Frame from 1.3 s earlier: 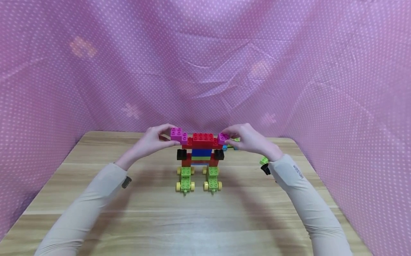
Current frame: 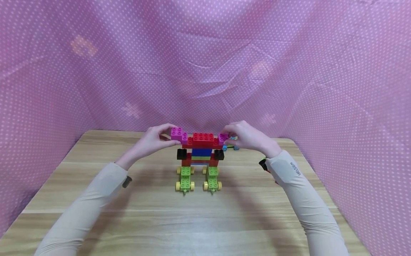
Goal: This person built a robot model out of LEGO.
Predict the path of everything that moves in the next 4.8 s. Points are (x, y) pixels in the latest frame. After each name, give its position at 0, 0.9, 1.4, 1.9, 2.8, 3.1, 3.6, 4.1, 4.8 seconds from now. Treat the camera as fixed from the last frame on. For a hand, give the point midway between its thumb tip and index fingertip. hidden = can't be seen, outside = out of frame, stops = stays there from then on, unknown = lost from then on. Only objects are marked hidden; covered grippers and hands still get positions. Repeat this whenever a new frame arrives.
pink square LEGO brick: hidden hidden (281, 180) (281, 180) (282, 179) (284, 170) (273, 154) (258, 141) (239, 132)
right hand: (219, 141) (224, 138) (248, 145) (271, 163) (277, 181) (279, 172) (270, 155) (255, 142) (236, 134)

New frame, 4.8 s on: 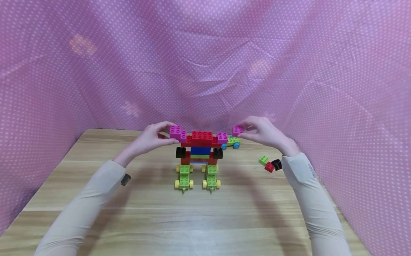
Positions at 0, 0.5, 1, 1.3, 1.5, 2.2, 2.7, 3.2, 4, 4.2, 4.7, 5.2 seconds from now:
pink square LEGO brick: (238, 131) (231, 131) stops
left hand: (174, 135) (184, 130) (202, 128) (211, 134) (215, 136) stops
right hand: (235, 133) (229, 132) (225, 134) stops

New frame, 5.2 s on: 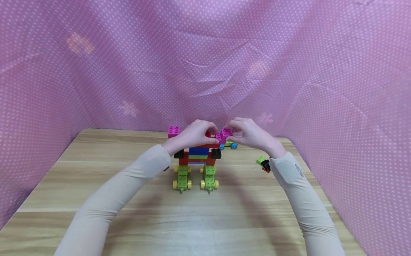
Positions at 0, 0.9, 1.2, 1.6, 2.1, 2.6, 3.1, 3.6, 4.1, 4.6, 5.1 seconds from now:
red square LEGO brick: (266, 169) (266, 169) (266, 169) (266, 169) (266, 169) (267, 167) (267, 167) (269, 162) (261, 145) (250, 128) (231, 121)
left hand: (215, 137) (191, 131) (186, 132) (181, 132) (178, 132) (176, 132) (174, 134) stops
right hand: (223, 136) (230, 135) (239, 138) (251, 147) (262, 156) (266, 164) (266, 168) (267, 163) (261, 147) (252, 131) (235, 125)

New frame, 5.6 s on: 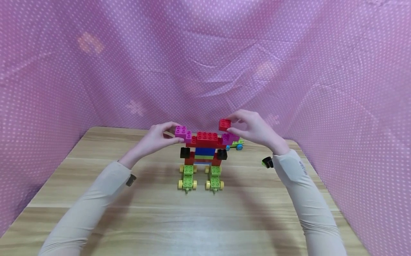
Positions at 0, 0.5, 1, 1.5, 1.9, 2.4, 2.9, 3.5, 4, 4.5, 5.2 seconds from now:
red square LEGO brick: (225, 125) (215, 129) (211, 132) stops
right hand: (224, 127) (215, 131) (210, 133) (208, 134) stops

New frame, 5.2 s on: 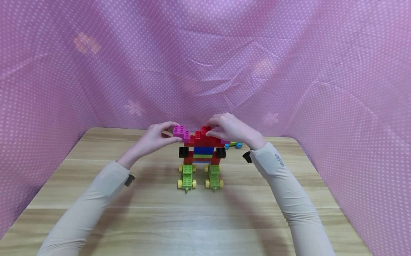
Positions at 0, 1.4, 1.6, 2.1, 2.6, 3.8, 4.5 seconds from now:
right hand: (202, 133) (202, 133) (202, 133) (202, 133) (202, 134) (202, 132) (247, 127)

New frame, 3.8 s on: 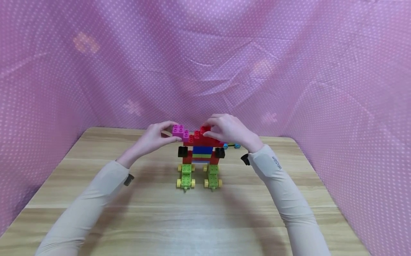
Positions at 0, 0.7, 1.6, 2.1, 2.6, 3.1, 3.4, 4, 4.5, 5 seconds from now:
lime green square LEGO brick: hidden (265, 160) (265, 160) (264, 149) (261, 127) (244, 119) (232, 119) (216, 122) (209, 126) (207, 127)
left hand: (178, 134) (177, 134) (178, 134) (178, 134) (177, 134) (178, 133) (179, 133) (182, 130) (190, 130) (192, 133)
right hand: (201, 131) (245, 127) (262, 160) (262, 149) (258, 129) (241, 121) (229, 121) (214, 124) (208, 127) (205, 127)

